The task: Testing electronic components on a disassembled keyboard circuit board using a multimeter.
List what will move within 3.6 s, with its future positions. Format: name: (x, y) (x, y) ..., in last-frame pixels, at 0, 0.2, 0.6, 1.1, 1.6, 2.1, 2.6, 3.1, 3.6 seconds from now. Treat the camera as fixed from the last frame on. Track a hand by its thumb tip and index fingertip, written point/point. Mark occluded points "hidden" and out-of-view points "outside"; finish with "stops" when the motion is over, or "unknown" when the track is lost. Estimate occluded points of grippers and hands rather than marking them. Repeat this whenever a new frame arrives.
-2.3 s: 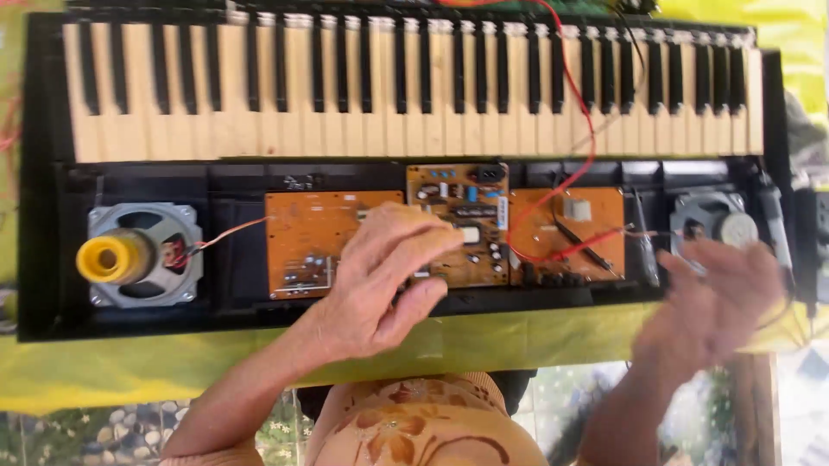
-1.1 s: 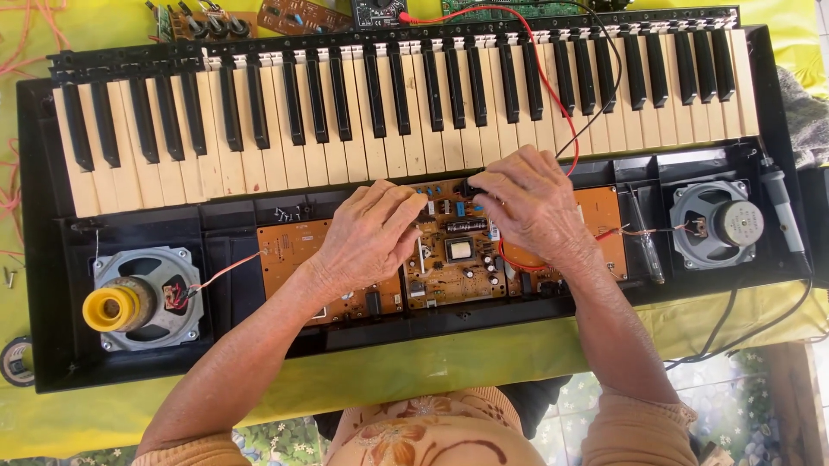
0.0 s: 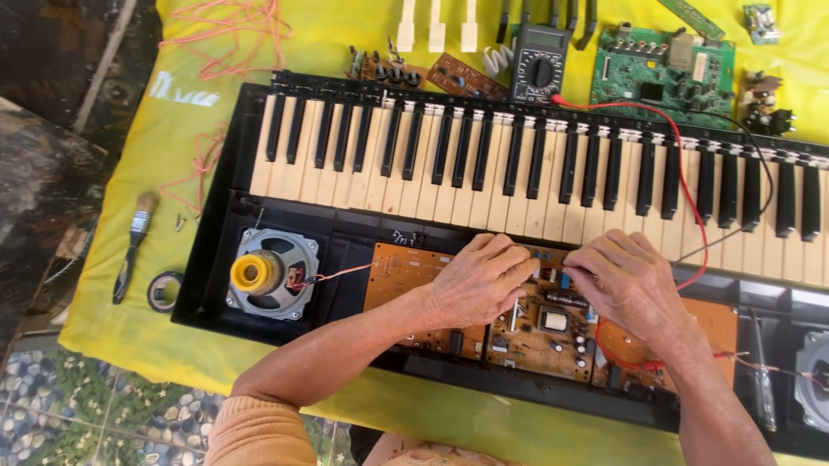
right hand: (569, 264)/(572, 264) (569, 258)/(572, 260) (566, 258)/(569, 262) (572, 257)/(562, 254) (567, 261)/(564, 257) (565, 258)/(566, 259) (589, 249)/(587, 246) (569, 259)/(573, 262) (566, 277)/(574, 273)

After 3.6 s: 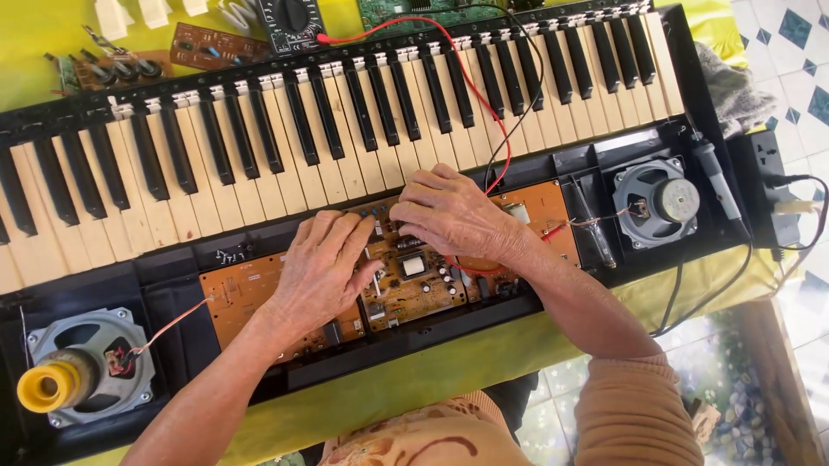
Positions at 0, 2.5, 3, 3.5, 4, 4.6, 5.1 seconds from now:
red multimeter probe: (552, 233) (552, 233) (491, 207) (438, 197) (412, 173) (415, 199) (482, 146)
black multimeter probe: hidden hidden (475, 177) (414, 122) (393, 125) (264, 177) (78, 253)
left hand: (377, 261)/(369, 226) (374, 262)/(362, 245) (445, 217)/(435, 142) (437, 128)/(457, 136) (385, 92)/(427, 78) (318, 78)/(360, 50) (122, 244)/(161, 233)

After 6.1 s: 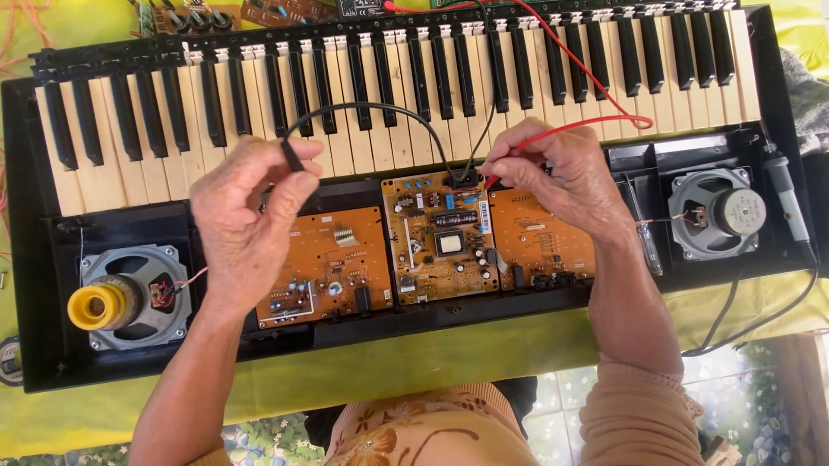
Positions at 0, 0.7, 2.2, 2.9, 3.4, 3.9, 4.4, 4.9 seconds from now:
red multimeter probe: (500, 172) (500, 164) (504, 160) (502, 160) (508, 159) (514, 158) (519, 154) (524, 150)
black multimeter probe: (293, 159) (383, 183) (383, 185) (384, 188) (392, 191) stops
left hand: (314, 169)/(317, 159) (396, 189)/(398, 178) (397, 189)/(398, 181) (399, 189)/(404, 180) (393, 192)/(402, 185) (401, 194)/(400, 190) stops

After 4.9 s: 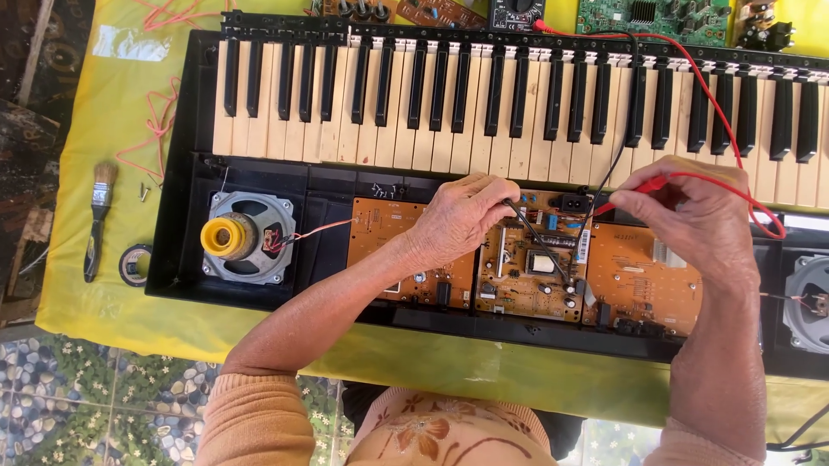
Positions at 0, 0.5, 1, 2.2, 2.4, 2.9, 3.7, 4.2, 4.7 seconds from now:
red multimeter probe: (640, 190) (647, 188) (631, 194) (636, 193) (638, 193) (679, 151) (626, 189) (626, 204) (626, 206)
black multimeter probe: (508, 202) (499, 201) (496, 197) (496, 197) (494, 188) (389, 105) (458, 153) (490, 183) (496, 189)
left hand: (511, 204)/(513, 201) (502, 209)/(507, 203) (506, 203)/(509, 195) (507, 201)/(512, 193) (506, 191)/(508, 185) (380, 96)/(385, 97) (474, 158)/(464, 155) (508, 191)/(501, 186) (507, 193)/(503, 188)
right hand: (612, 201)/(618, 192) (624, 199)/(635, 194) (607, 202)/(613, 200) (610, 200)/(619, 198) (614, 199)/(621, 197) (665, 147)/(661, 141) (610, 178)/(608, 183) (604, 190)/(604, 200) (611, 186)/(611, 204)

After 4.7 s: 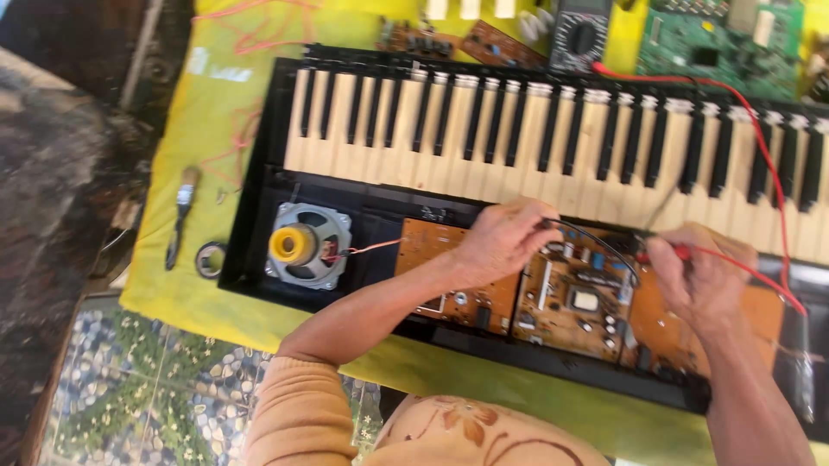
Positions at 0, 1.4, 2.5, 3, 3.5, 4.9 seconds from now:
red multimeter probe: (679, 252) (674, 254) (784, 205) (768, 210) (804, 207) (669, 233)
black multimeter probe: (547, 224) (545, 234) (450, 64) (529, 158) (373, 32) (551, 210)
left hand: (557, 230)/(554, 224) (555, 237)/(556, 231) (434, 48)/(438, 61) (539, 155)/(541, 153) (354, 28)/(365, 43) (563, 221)/(569, 218)
right hand: (665, 232)/(663, 249) (654, 237)/(658, 250) outside/(791, 204) (797, 196)/(769, 205) outside/(805, 199) (649, 229)/(656, 241)

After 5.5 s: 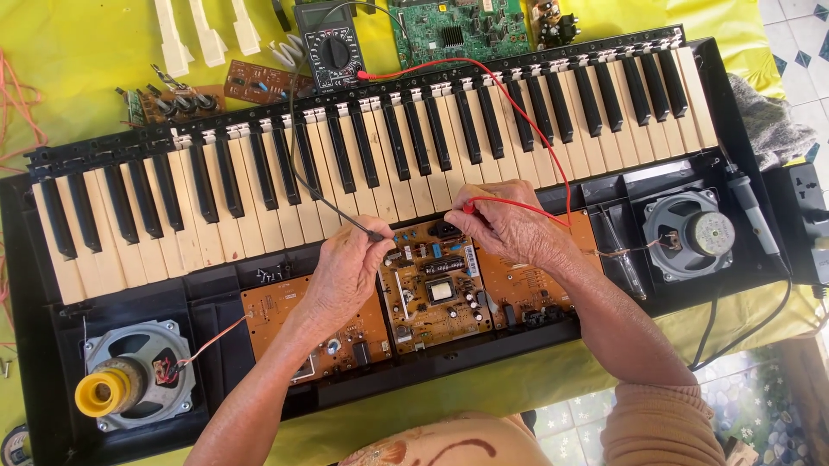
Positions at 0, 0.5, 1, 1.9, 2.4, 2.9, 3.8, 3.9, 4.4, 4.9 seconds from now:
red multimeter probe: (468, 207) (466, 220) (470, 219) (456, 226) (451, 229) (478, 202) (472, 204) (470, 204) (464, 208) (474, 203)
black multimeter probe: (376, 236) (378, 242) (379, 244) (399, 252) (401, 252) (377, 239) stops
left hand: (390, 243)/(391, 236) (392, 248)/(390, 238) (392, 247)/(392, 239) (417, 259)/(414, 257) (417, 257)/(417, 261) (401, 237)/(400, 232) (383, 244)/(386, 235) stops
right hand: (450, 210)/(462, 217) (449, 224)/(461, 227) (450, 222)/(462, 226) (449, 234)/(447, 222) (442, 236)/(444, 229) (463, 199)/(466, 197) (456, 211)/(462, 208) stops

